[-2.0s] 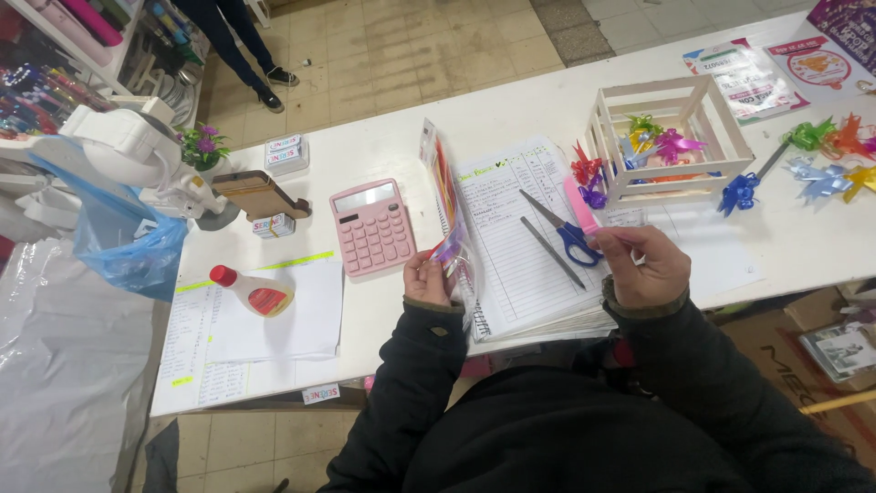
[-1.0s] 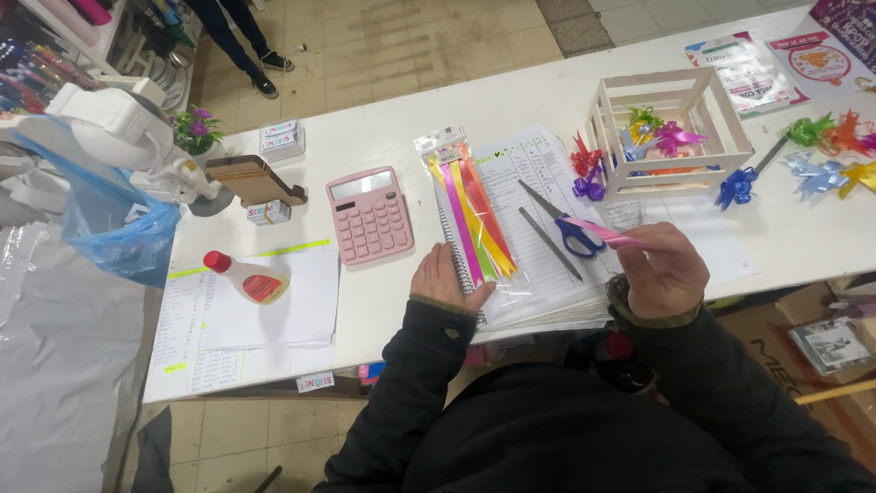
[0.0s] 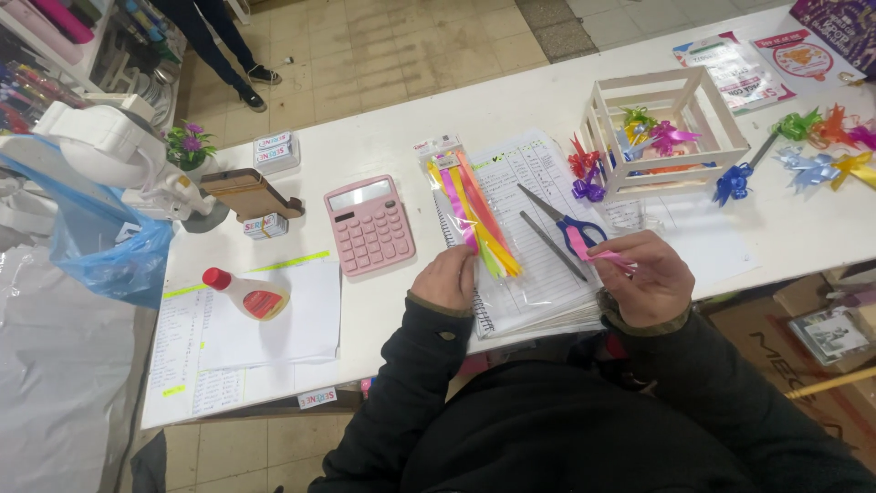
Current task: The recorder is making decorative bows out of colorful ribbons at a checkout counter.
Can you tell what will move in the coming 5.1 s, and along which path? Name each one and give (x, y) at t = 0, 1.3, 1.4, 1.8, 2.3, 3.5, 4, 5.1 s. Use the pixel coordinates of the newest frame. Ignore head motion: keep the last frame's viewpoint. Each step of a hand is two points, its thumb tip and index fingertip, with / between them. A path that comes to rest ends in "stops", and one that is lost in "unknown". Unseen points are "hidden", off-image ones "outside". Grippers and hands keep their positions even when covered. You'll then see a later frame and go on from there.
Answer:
pink pull-bow ribbon: (589, 253) (621, 333) (630, 343) (696, 398) (772, 423) (745, 371) (733, 363) (724, 411)
left hand: (473, 263)/(472, 251) (619, 361)/(625, 349) (624, 359)/(626, 343) (661, 388)/(640, 370) (740, 404)/(738, 379) (691, 367)/(700, 357) (678, 355)/(686, 343) (718, 407)/(709, 396)
right hand: (601, 266)/(619, 255) (665, 382)/(666, 370) (672, 375)/(666, 364) (719, 397)/(717, 390) (783, 410)/(791, 405) outside outside (728, 387)/(713, 379)

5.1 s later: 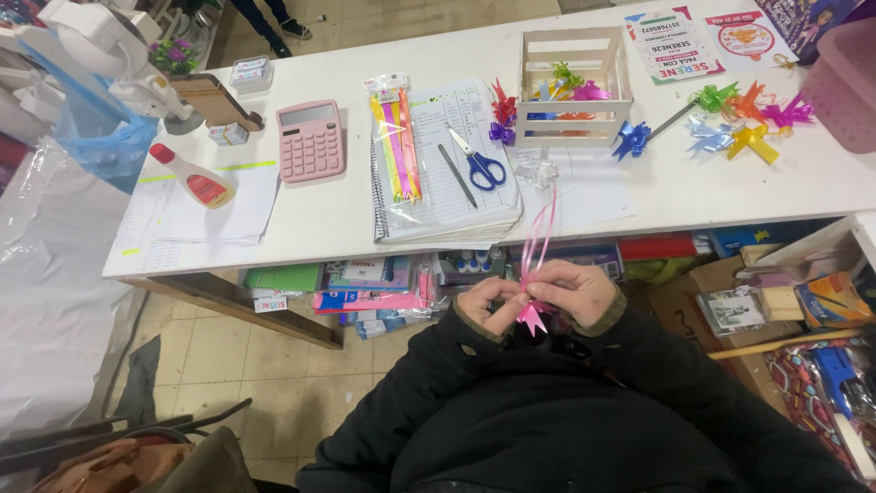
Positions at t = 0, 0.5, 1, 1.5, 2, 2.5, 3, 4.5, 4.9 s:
pink pull-bow ribbon: (530, 310) (524, 317) (444, 336) (346, 388) (277, 394) (261, 398) (237, 397) (263, 376) (296, 338)
left hand: (523, 304)/(522, 297) (514, 310)/(511, 300) (425, 322)/(431, 313) (350, 366)/(360, 356) (269, 374)/(278, 362) (245, 388)/(250, 374) (242, 399)/(238, 389) (261, 352)/(270, 344) (272, 322)/(277, 313)
right hand: (539, 291)/(530, 285) (528, 287)/(523, 282) (456, 315)/(456, 310) (341, 355)/(329, 345) (299, 374)/(301, 368) (274, 382)/(269, 365) (253, 388)/(231, 380) (309, 349)/(320, 371) (343, 352)/(364, 372)

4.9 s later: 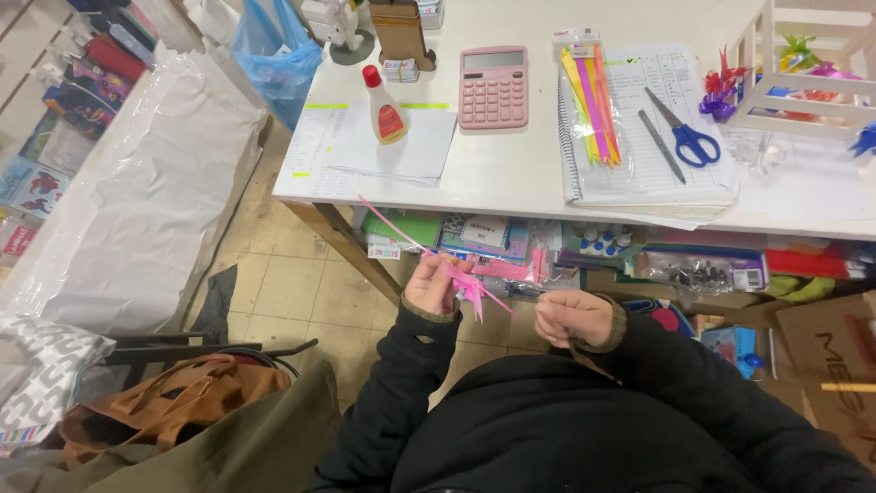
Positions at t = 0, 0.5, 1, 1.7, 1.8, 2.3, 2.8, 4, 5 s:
pink pull-bow ribbon: (467, 286) (512, 229) (569, 229) (552, 257) (551, 261) (555, 282) (474, 228) (447, 230) (503, 261)
blue-handled scissors: (683, 133) (683, 133) (673, 113) (580, 231) (577, 234) (562, 259) (719, 275) (567, 326) (512, 243)
left hand: (445, 267)/(449, 258) (498, 199)/(503, 194) (560, 204)/(561, 190) (554, 244)/(537, 242) (550, 250)/(533, 247) (552, 274)/(555, 265) (474, 232)/(471, 226) (437, 221)/(439, 214) (499, 262)/(492, 239)
right hand: (545, 307)/(562, 331) (659, 235)/(644, 238) (674, 127)/(678, 111) (568, 233)/(569, 251) (564, 239)/(556, 255) (562, 270)/(559, 276) (737, 264)/(719, 300) (576, 340)/(596, 329) (512, 244)/(512, 262)

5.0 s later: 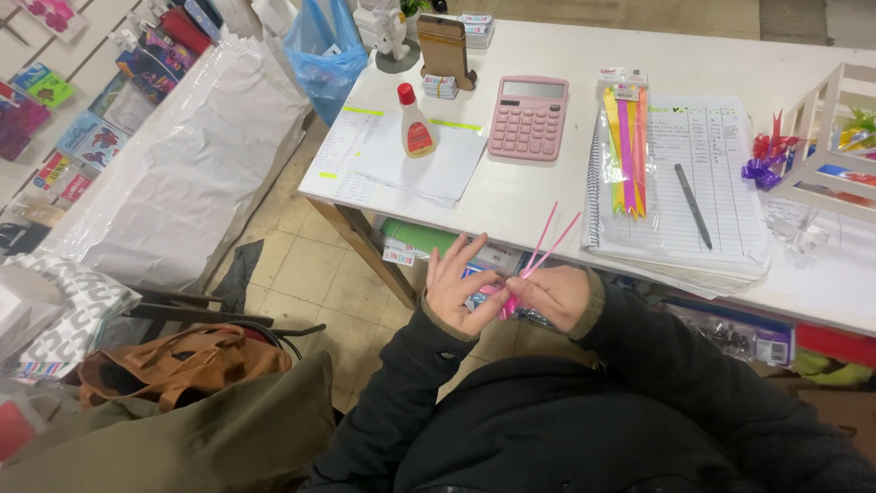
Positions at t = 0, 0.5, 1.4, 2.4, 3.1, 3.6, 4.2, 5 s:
pink pull-bow ribbon: (504, 297) (483, 305) (488, 310) (439, 247) (499, 293) (484, 286) (474, 278) (678, 267)
blue-handled scissors: (515, 282) (511, 291) (530, 291) (617, 307) (521, 284) (528, 315) (523, 292) (747, 283)
left hand: (500, 298)/(496, 274) (509, 313)/(497, 304) (500, 300)/(506, 294) (434, 257)/(436, 249) (492, 287)/(493, 277) (460, 267)/(462, 261) (460, 271)/(462, 259) (684, 253)/(684, 245)
right hand: (515, 283)/(514, 299) (516, 298)/(517, 306) (515, 300)/(517, 300) (624, 287)/(622, 323) (498, 285)/(498, 292) (541, 326)/(558, 335) (498, 330)/(510, 301) (708, 283)/(715, 274)

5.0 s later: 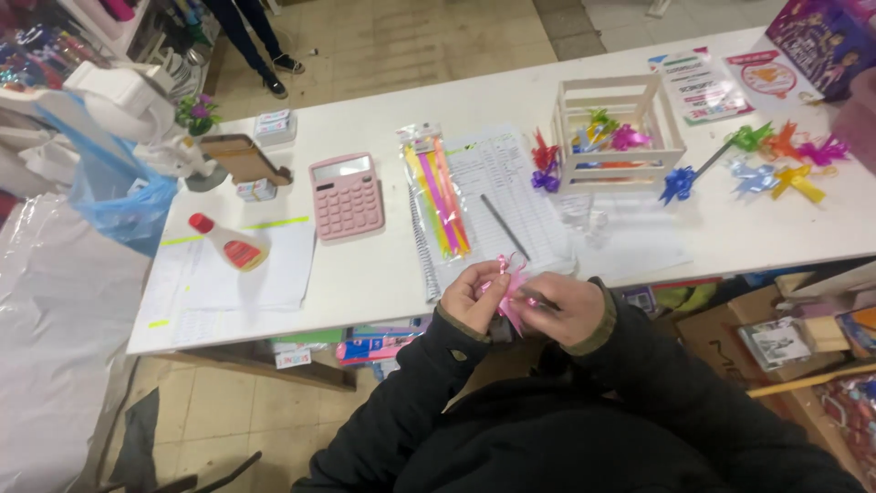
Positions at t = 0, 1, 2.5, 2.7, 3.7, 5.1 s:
clear packet of colorful ribbons: (435, 200) (435, 200) (430, 186) stops
pink pull-bow ribbon: (511, 290) (573, 131) stops
blue-handled scissors: (542, 303) (606, 214) (496, 184) stops
left hand: (503, 281)/(504, 271) (561, 269)/(574, 248) (460, 266)/(451, 229) (454, 254)/(449, 228) (446, 236)/(447, 226) (441, 229)/(442, 222)
right hand: (519, 310)/(522, 300) (596, 244)/(585, 228) (480, 267)/(472, 262) (482, 263)/(473, 250) (463, 243)/(463, 233) (456, 243)/(462, 244)

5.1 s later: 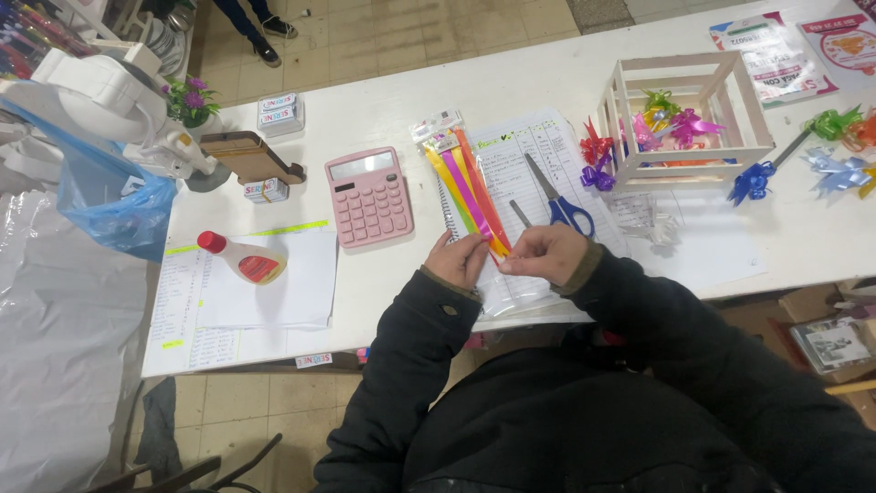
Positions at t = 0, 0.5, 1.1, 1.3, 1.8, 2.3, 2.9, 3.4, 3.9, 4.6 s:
white ribbon strip: hidden (557, 237) (529, 156) (506, 191) (499, 185) stops
left hand: (486, 249)/(485, 238) (487, 251)/(487, 244) (488, 254)/(487, 245) (488, 253)/(487, 243) (488, 254)/(486, 246) (494, 262)/(486, 244) (495, 278)/(498, 266) (489, 270)/(483, 258) (489, 265)/(485, 246) (490, 266)/(486, 250)
right hand: (506, 270)/(512, 269) (691, 187)/(684, 197) (583, 197)/(583, 189) (550, 232)/(553, 228) (548, 246)/(545, 234) (513, 279)/(513, 253) (516, 275)/(521, 257) (525, 268)/(508, 262) (510, 258)/(513, 253) (505, 257)/(511, 247)

